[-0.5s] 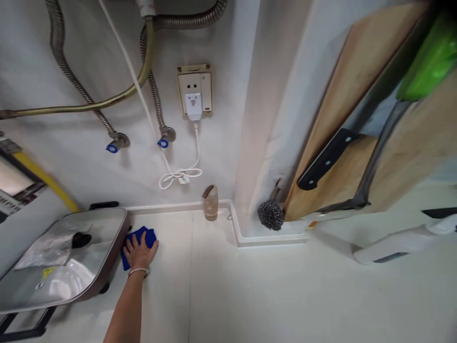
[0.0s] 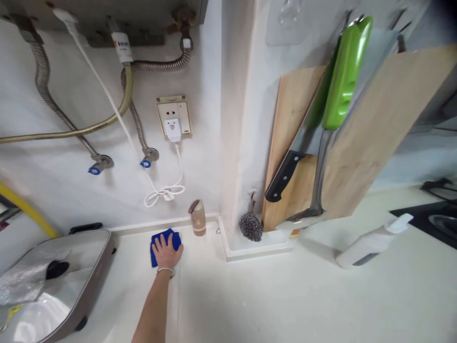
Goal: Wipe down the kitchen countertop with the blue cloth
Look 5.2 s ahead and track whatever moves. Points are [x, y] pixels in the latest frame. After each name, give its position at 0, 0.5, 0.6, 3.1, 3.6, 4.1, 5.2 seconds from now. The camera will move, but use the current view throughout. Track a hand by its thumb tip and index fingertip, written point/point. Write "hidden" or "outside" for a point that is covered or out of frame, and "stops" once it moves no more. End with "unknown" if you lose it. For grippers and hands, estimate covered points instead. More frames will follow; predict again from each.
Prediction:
blue cloth: [165, 247] [194, 279] [203, 286] [314, 249] [309, 242] [300, 302] outside
left hand: [179, 246]/[169, 235] [209, 290]/[204, 266] [218, 300]/[213, 273] unknown

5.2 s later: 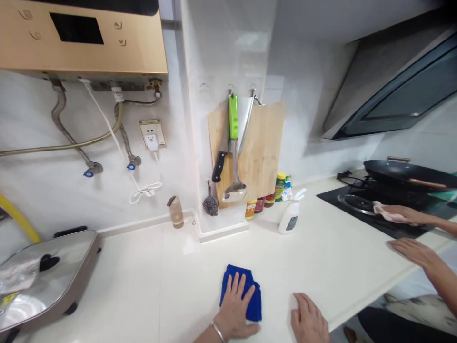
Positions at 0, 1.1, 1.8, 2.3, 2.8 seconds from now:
blue cloth: [241, 293] [206, 276] [82, 325] [108, 311] [233, 285]
left hand: [259, 330]/[254, 286] [219, 293]/[212, 267] [106, 324]/[95, 309] [134, 303]/[116, 292] [254, 317]/[244, 277]

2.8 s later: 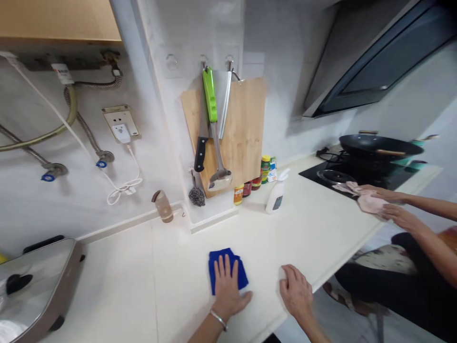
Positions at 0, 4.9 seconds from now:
blue cloth: [227, 271] [256, 221]
right hand: [286, 280]/[283, 269] [250, 226]/[249, 216]

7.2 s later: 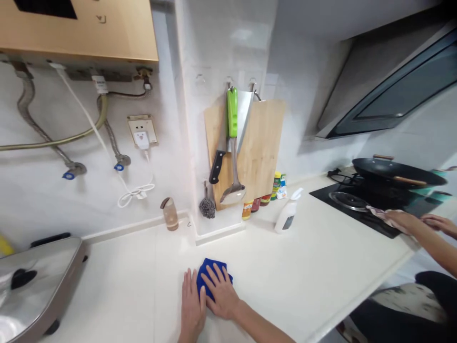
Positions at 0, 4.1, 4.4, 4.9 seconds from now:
blue cloth: [214, 277] [141, 274] [150, 251] [156, 238]
left hand: [201, 290]/[197, 273] [158, 266]/[147, 258] [162, 250]/[158, 239] [167, 238]/[165, 229]

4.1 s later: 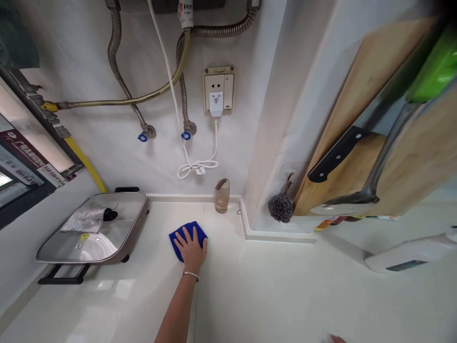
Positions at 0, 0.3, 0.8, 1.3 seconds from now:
blue cloth: [188, 240] [197, 222] [203, 211] [208, 249]
left hand: [203, 239]/[194, 227] [208, 225]/[205, 213] [214, 214]/[212, 205] [222, 258]/[219, 240]

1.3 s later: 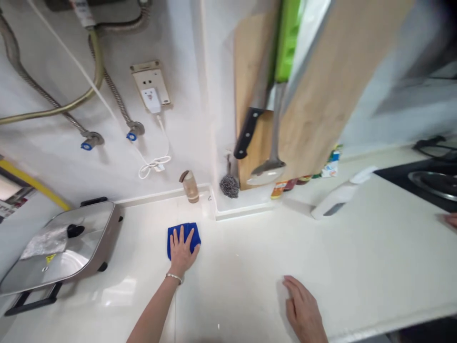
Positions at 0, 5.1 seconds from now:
blue cloth: [183, 240] [198, 289]
left hand: [197, 244]/[193, 229] [214, 313]/[207, 281]

